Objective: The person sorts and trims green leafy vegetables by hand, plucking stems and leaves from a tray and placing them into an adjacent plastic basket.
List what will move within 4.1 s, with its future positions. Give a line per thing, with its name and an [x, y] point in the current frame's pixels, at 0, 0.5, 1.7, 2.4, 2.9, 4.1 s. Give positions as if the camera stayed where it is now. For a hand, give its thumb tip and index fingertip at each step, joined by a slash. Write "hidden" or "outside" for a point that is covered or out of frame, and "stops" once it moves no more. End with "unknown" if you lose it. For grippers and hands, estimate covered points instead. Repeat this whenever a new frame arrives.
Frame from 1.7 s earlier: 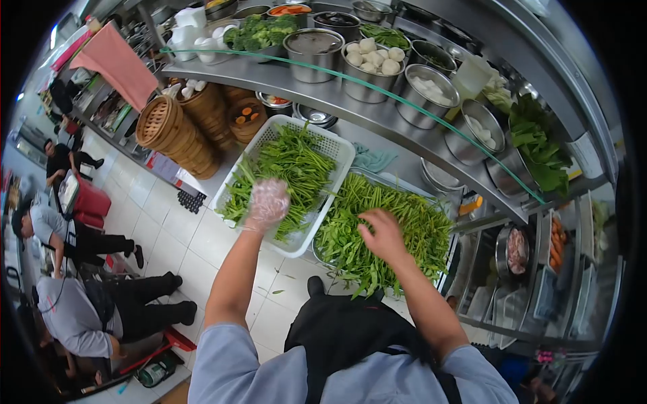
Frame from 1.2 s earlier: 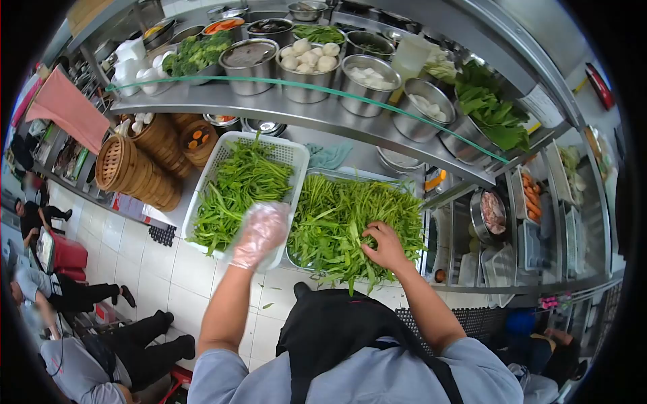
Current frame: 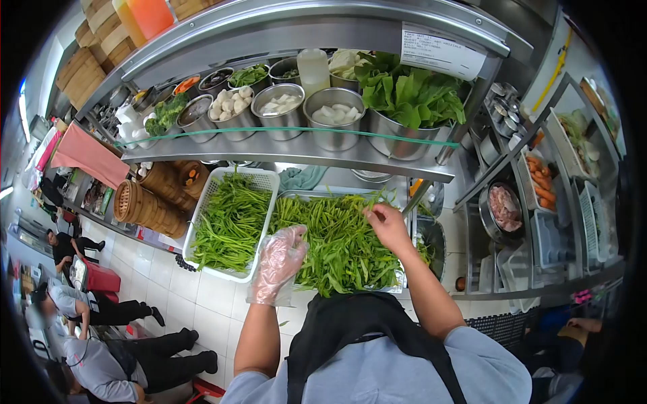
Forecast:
leafy green vegetable stalk: [356, 222] [361, 219] [344, 245] [342, 245] [341, 237] [354, 247]
left hand: [306, 244]/[302, 229] [328, 257]/[325, 252] [346, 248]/[345, 258] [337, 250]/[337, 262] [341, 239]/[343, 240] [356, 252]/[352, 260]
right hand: [367, 213]/[367, 217] [395, 200]/[388, 196] [369, 231]/[365, 220] [364, 221]/[362, 228] [342, 251]/[349, 252] [360, 238]/[369, 248]

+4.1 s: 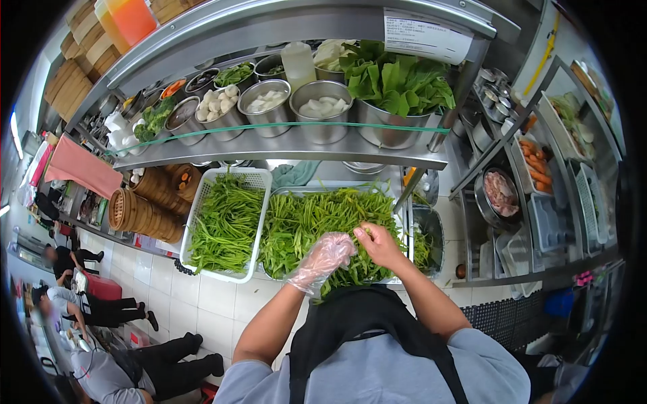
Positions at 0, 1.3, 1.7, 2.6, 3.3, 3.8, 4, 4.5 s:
leafy green vegetable stalk: hidden hidden hidden hidden [365, 235] [346, 237] [346, 230] [355, 219]
left hand: [352, 245]/[349, 254] [340, 244]/[336, 246] [322, 231]/[316, 231] [340, 239]/[333, 238] [337, 240]/[333, 237] [340, 244]/[336, 239] [340, 240]/[334, 235] [351, 228]/[348, 228]
right hand: [355, 231]/[365, 240] [351, 227]/[351, 233] [356, 225]/[354, 231] [423, 227]/[431, 218] [370, 224]/[367, 232] [350, 223]/[352, 230] [353, 227]/[351, 226] [368, 208]/[365, 209]

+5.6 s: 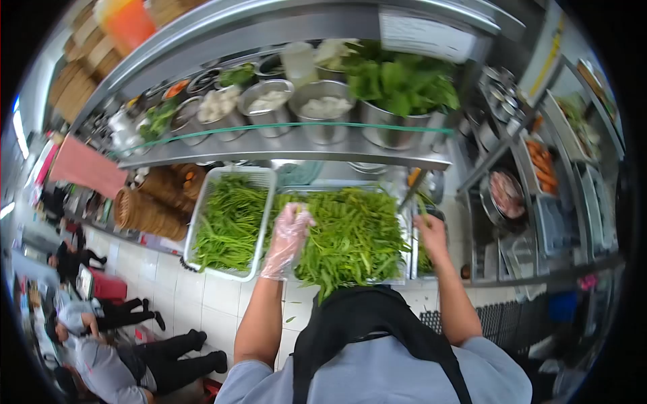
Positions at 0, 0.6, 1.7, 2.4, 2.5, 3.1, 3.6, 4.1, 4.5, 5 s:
leafy green vegetable stalk: hidden hidden hidden [327, 222] [327, 223] [326, 228] [350, 229] [381, 229] [354, 247] hidden
left hand: [308, 214]/[312, 211] [309, 232]/[314, 236] [262, 258]/[267, 259] [317, 232]/[316, 222] [319, 239]/[319, 235] [324, 236]/[320, 239] [328, 234]/[326, 234] [338, 238]/[335, 236] [353, 249]/[351, 239] [234, 223]/[240, 211]
right hand: [415, 221]/[414, 220] [350, 225]/[346, 215] [328, 210]/[331, 208] [337, 216]/[339, 218] [337, 218]/[338, 217] [332, 226]/[334, 231] [351, 212]/[349, 224] [385, 206]/[379, 215] [362, 233]/[355, 238] [416, 227]/[422, 218]

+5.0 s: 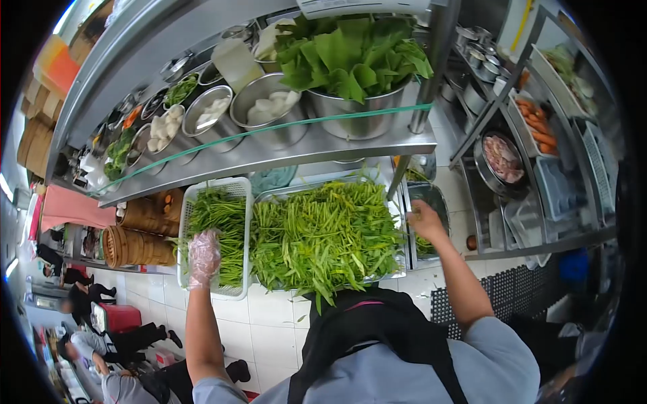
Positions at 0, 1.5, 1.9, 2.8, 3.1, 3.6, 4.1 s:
left hand: [213, 246]/[217, 231] [324, 249]/[332, 237] [324, 248]/[331, 237] [297, 247]/[283, 237] [277, 245]/[267, 236] [283, 240]/[274, 228] [275, 235]/[265, 227]
right hand: [409, 214]/[414, 203] [356, 220]/[361, 207] [358, 220]/[356, 216] [310, 223]/[309, 219] [319, 234]/[313, 219] [346, 216]/[339, 210] [341, 253]/[339, 249]

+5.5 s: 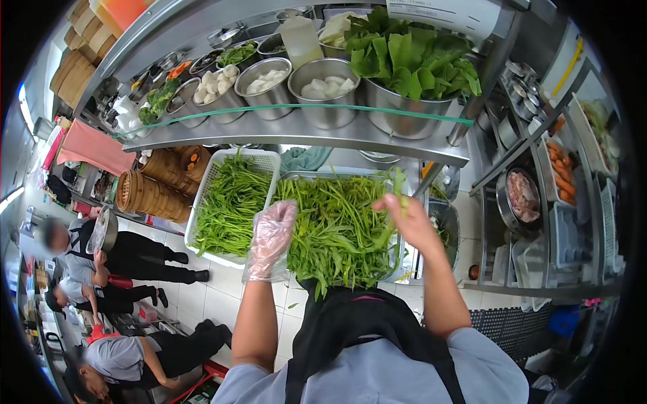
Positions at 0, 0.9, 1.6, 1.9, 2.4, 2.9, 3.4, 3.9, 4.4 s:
leafy green vegetable stalk: [392, 214] [350, 222] [327, 211] [330, 219] [334, 219] [332, 224] [317, 238] hidden hidden
left hand: [294, 210]/[293, 208] [351, 244]/[346, 241] [328, 239]/[325, 237] [295, 224]/[294, 212] [333, 236]/[332, 235] [330, 236]/[327, 244] [318, 235]/[319, 235] [346, 228]/[337, 224] [351, 214]/[352, 221]
right hand: [388, 196]/[377, 204] [345, 210]/[347, 203] [330, 203]/[326, 198] [334, 188]/[335, 189] [334, 201]/[333, 199] [337, 221]/[340, 227] [361, 209]/[364, 219] [440, 240]/[446, 232] [352, 182]/[342, 184]

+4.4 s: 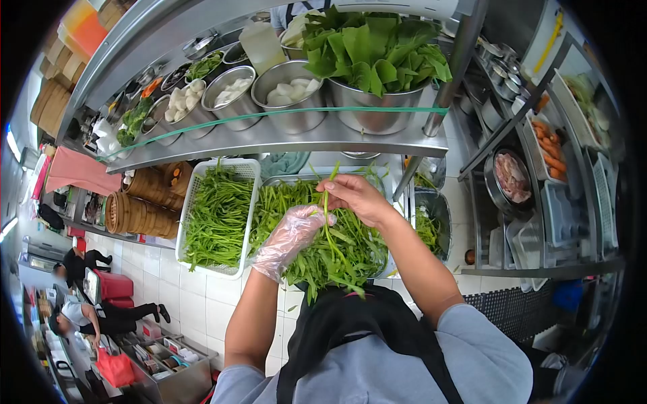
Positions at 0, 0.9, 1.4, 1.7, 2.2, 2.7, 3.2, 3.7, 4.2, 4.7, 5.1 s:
leafy green vegetable stalk: [327, 220] [334, 210] [342, 215] [318, 203] hidden hidden hidden hidden hidden hidden hidden
leafy green vegetable stalk: hidden hidden hidden hidden hidden [346, 226] [351, 226] [344, 228] [353, 235] [298, 235] hidden
left hand: [329, 217]/[331, 225] [331, 227]/[323, 235] [337, 217]/[337, 225] [324, 201]/[326, 210] [352, 226]/[347, 221] [295, 219]/[295, 219] [350, 240]/[349, 240] [333, 241]/[329, 246] [341, 247]/[339, 251] [292, 195]/[298, 206] [325, 229]/[317, 226]
right hand: [328, 185]/[319, 187] [358, 193]/[350, 194] [351, 212]/[348, 208] [427, 192]/[425, 191] [349, 207]/[352, 204] [355, 189]/[349, 190] [351, 214]/[339, 208] [373, 206]/[367, 219] [372, 202]/[372, 215] [406, 211]/[404, 221] [406, 217]/[414, 202]

